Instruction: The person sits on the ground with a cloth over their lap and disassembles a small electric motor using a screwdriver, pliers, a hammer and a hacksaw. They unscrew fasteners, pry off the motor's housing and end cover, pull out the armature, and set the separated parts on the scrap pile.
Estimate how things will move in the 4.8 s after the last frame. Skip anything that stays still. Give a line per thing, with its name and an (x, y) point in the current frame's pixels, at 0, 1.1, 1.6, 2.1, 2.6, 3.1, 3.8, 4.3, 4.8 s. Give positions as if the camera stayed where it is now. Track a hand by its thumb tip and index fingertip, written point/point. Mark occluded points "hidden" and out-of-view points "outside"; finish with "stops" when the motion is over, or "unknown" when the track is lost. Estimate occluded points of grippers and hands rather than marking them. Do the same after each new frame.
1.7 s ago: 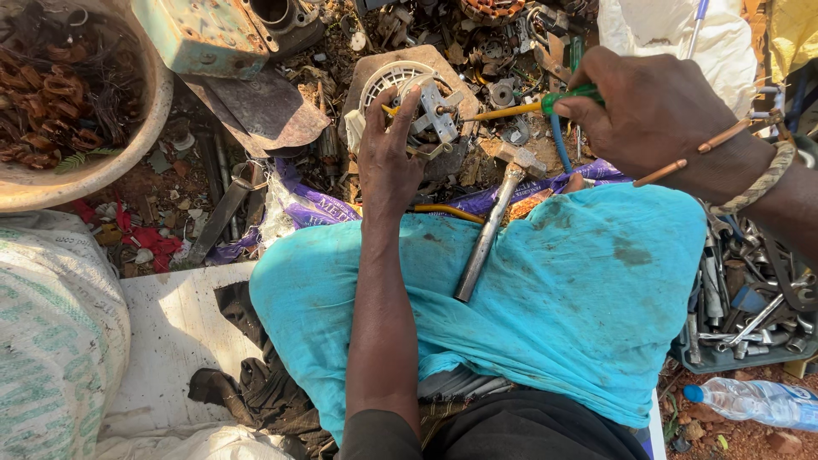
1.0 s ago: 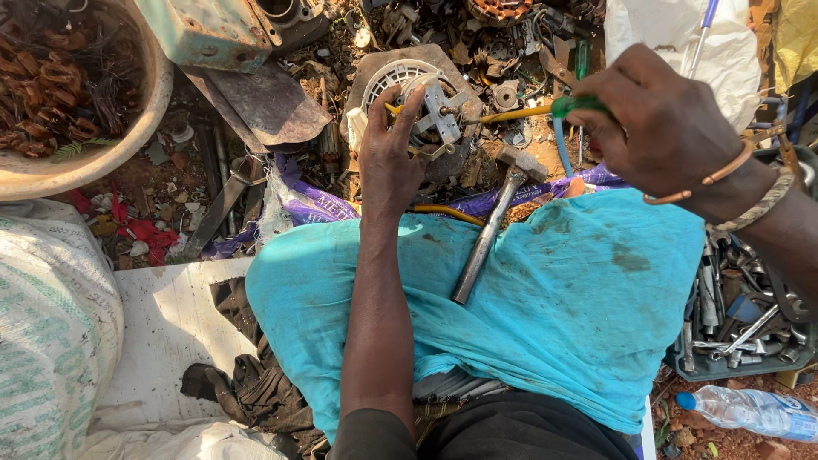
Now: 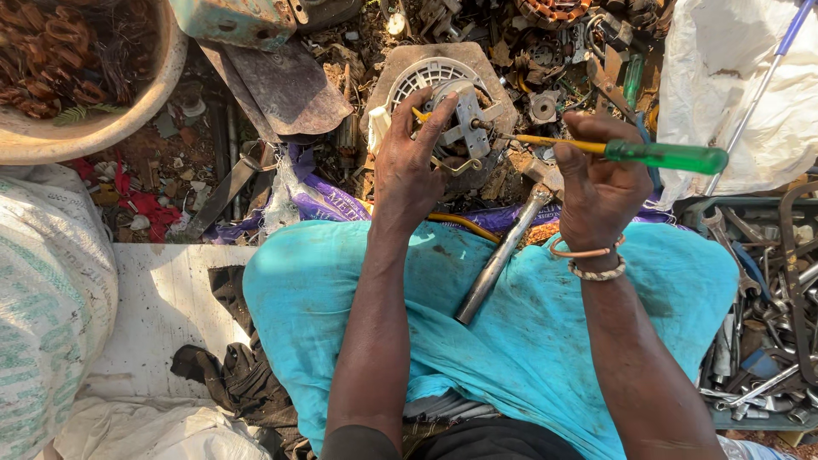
green-handled screwdriver with yellow shaft: (603, 149) (600, 151) (607, 144) (624, 162) (524, 150) (566, 186) (576, 130) (576, 182) (569, 180)
small electric motor with white plastic vented base: (442, 109) (443, 109) (442, 109) (445, 108) (448, 111) (448, 101) (453, 79) (416, 97) (433, 100)
round grey metal motor end cover: (469, 123) (473, 122) (472, 122) (476, 123) (478, 123) (481, 104) (487, 74) (445, 98) (449, 110)
bundle of yellow wires: (422, 116) (425, 115) (426, 116) (428, 115) (432, 116) (435, 102) (449, 73) (400, 84) hidden
left hand: (439, 163)/(454, 99) (456, 163)/(459, 100) (454, 164)/(458, 99) (456, 163)/(461, 100) (446, 162)/(458, 97) (479, 198)/(495, 149) outside (469, 152)/(477, 72) (485, 159)/(458, 59)
right hand: (560, 139)/(588, 124) (550, 142)/(571, 124) (549, 151)/(577, 119) (582, 140)/(577, 137) (503, 145)/(507, 139) (527, 181)/(528, 167) (574, 139)/(584, 124) (566, 187)/(576, 170) (556, 183)/(566, 163)

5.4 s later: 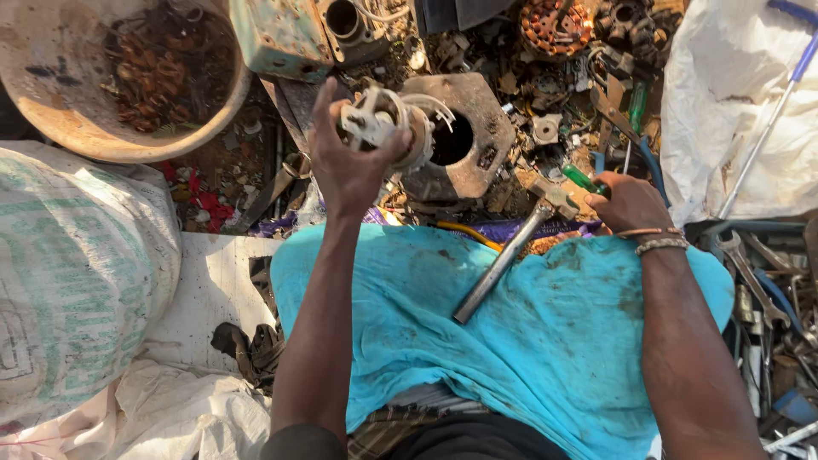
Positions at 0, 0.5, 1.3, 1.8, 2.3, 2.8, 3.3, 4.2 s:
green-handled screwdriver with yellow shaft: (606, 193) (614, 189) (474, 154) (483, 152) (593, 187) (646, 202) (633, 217) (633, 217)
small electric motor with white plastic vented base: (390, 128) (422, 141) (472, 118) (473, 118) (473, 124) (455, 130) (444, 136) (452, 130)
round grey metal motor end cover: (373, 121) (406, 151) (495, 110) (495, 115) (497, 126) (477, 133) (464, 140) (473, 130)
blue-handled cutting pliers: (616, 128) (616, 128) (616, 128) (616, 128) (616, 128) (616, 128) (616, 128) (478, 232)
bundle of yellow wires: hidden hidden (483, 135) (483, 135) (462, 128) (439, 137) (424, 147) (428, 119)
left hand: (411, 142)/(331, 85) (438, 186)/(348, 126) (445, 160)/(446, 124) (461, 154)/(445, 137) (446, 144)/(442, 144) (434, 151)/(426, 139) (440, 166)/(417, 144) (425, 132)/(416, 124)
right hand: (588, 198)/(597, 183) (606, 190)/(615, 177) (480, 153)/(479, 100) (484, 154)/(490, 105) (585, 197)/(573, 177) (625, 218)/(646, 202) (615, 146)/(651, 133) (476, 265)/(444, 237)

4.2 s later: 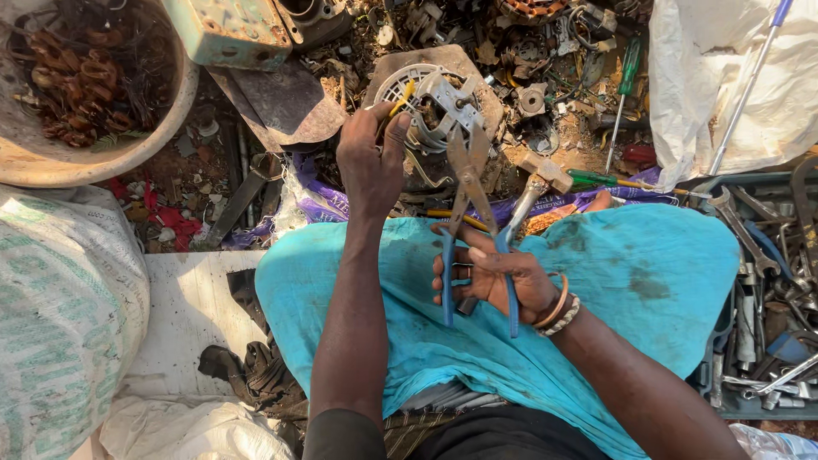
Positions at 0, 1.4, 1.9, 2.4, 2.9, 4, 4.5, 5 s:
blue-handled cutting pliers: (473, 217) (447, 200) (445, 196) (435, 200) (436, 206) (428, 204) (585, 171) (578, 166)
bundle of yellow wires: (401, 100) (421, 96) (431, 95) (430, 96) (428, 101) (407, 97) (263, 272) (227, 405)
left hand: (405, 116)/(392, 108) (421, 120)/(410, 109) (424, 120)/(415, 110) (423, 121)/(412, 112) (422, 125)/(413, 120) (397, 119)/(398, 117) (251, 320)/(218, 320) outside
right hand: (476, 254)/(436, 226) (437, 231)/(419, 221) (431, 249)/(425, 222) (437, 223)/(416, 206) (448, 216)/(418, 209) (433, 213)/(415, 206) (603, 137)/(579, 123) (610, 118)/(589, 122)

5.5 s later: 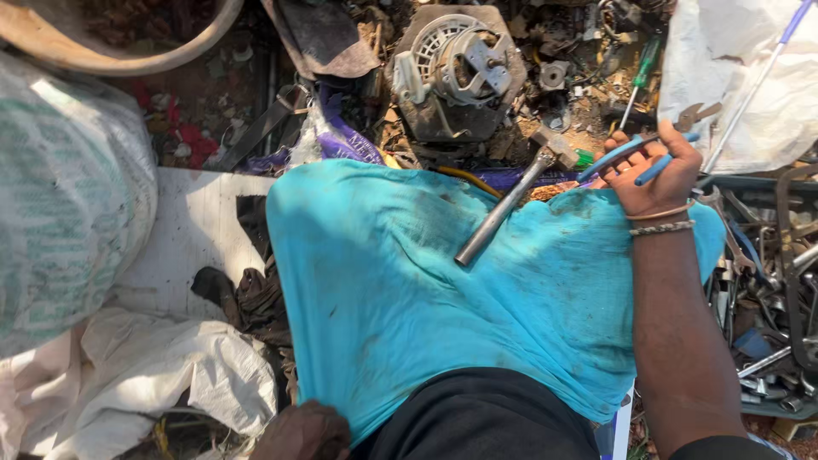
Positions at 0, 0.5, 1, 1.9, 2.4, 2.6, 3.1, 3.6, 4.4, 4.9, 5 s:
green-handled screwdriver with yellow shaft: (587, 160) (587, 160) (587, 160) (587, 160) (587, 160) (587, 160) (587, 160) (587, 160) (610, 166) (648, 133) (520, 162)
small electric motor with white plastic vented base: (460, 61) (460, 61) (454, 69) (465, 72) (471, 76) (465, 72) (468, 63) stops
round grey metal motor end cover: (481, 68) (481, 68) (481, 74) (484, 62) (495, 66) (490, 50) (415, 42) (372, 26) (387, 109) (413, 117) (412, 118)
blue-handled cutting pliers: (654, 144) (626, 64) (620, 73) stops
hammer with metal handle: (511, 201) (511, 201) (511, 201) (529, 205) (668, 134) (528, 143) (575, 194) (541, 218) (499, 211) stops
left hand: (342, 434)/(343, 431) (386, 290)/(381, 268) (509, 109)/(480, 32) (513, 101)/(457, 24) (518, 106)/(473, 30) (528, 105)/(476, 22) (355, 64)/(413, 29) (318, 48)/(366, 17) (330, 109)/(394, 86) (359, 100)/(429, 87) (362, 99)/(434, 86)
right hand: (668, 124)/(631, 128) (584, 97)/(640, 65) (603, 106)/(621, 96) (530, 178)/(530, 186) (630, 177)/(709, 146) (517, 170)/(545, 119) (583, 176)/(587, 156) (531, 196)/(531, 196) (596, 165)/(596, 156) (622, 196)/(628, 174) (566, 214)/(567, 185)

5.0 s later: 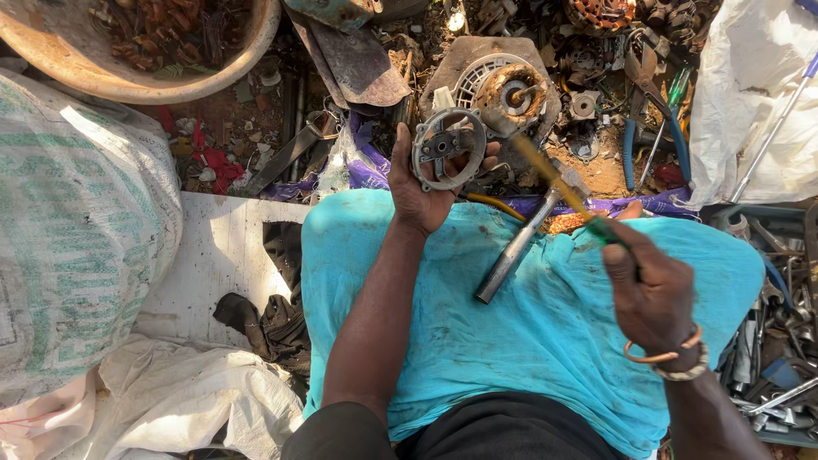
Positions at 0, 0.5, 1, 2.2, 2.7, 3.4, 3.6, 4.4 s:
green-handled screwdriver with yellow shaft: (578, 208) (536, 218) (543, 216) (534, 214) (534, 216) (548, 169) (547, 166) (546, 159)
round grey metal motor end cover: (449, 149) (455, 147) (453, 149) (450, 147) (464, 146) (462, 147) (465, 148) (482, 148)
left hand: (396, 128)/(467, 116) (406, 131)/(471, 114) (404, 132)/(472, 119) (403, 136)/(465, 113) (437, 140)/(476, 116) (421, 131)/(472, 113) (425, 135)/(476, 117) (447, 127)/(493, 119)
right hand: (602, 247)/(601, 217) (569, 248)/(578, 227) (583, 240)/(577, 229) (590, 237)/(573, 242) (595, 236)/(579, 249) (609, 190)/(631, 182) (609, 182)/(637, 172) (617, 165)/(635, 150)

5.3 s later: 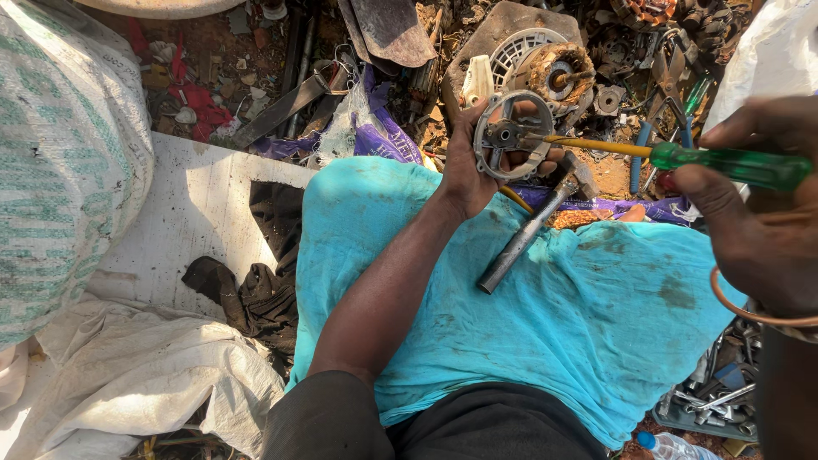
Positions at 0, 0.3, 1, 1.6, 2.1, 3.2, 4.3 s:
green-handled screwdriver with yellow shaft: (652, 153) (663, 135) (652, 132) (652, 134) (671, 138) hidden (629, 149)
round grey metal motor end cover: (514, 135) (522, 144) (529, 146) (527, 149) (530, 152) (516, 85) (517, 131)
left hand: (476, 104)/(535, 110) (481, 108)/(542, 118) (490, 110)/(548, 120) (492, 112)/(543, 123) (493, 115)/(543, 124) (472, 77)/(534, 80) (469, 100)/(533, 101)
right hand: (674, 166)/(720, 125) (619, 130)/(676, 108) (594, 140)/(620, 114) (590, 143)/(603, 118) (591, 140)/(624, 123) outside (547, 139)/(579, 131)

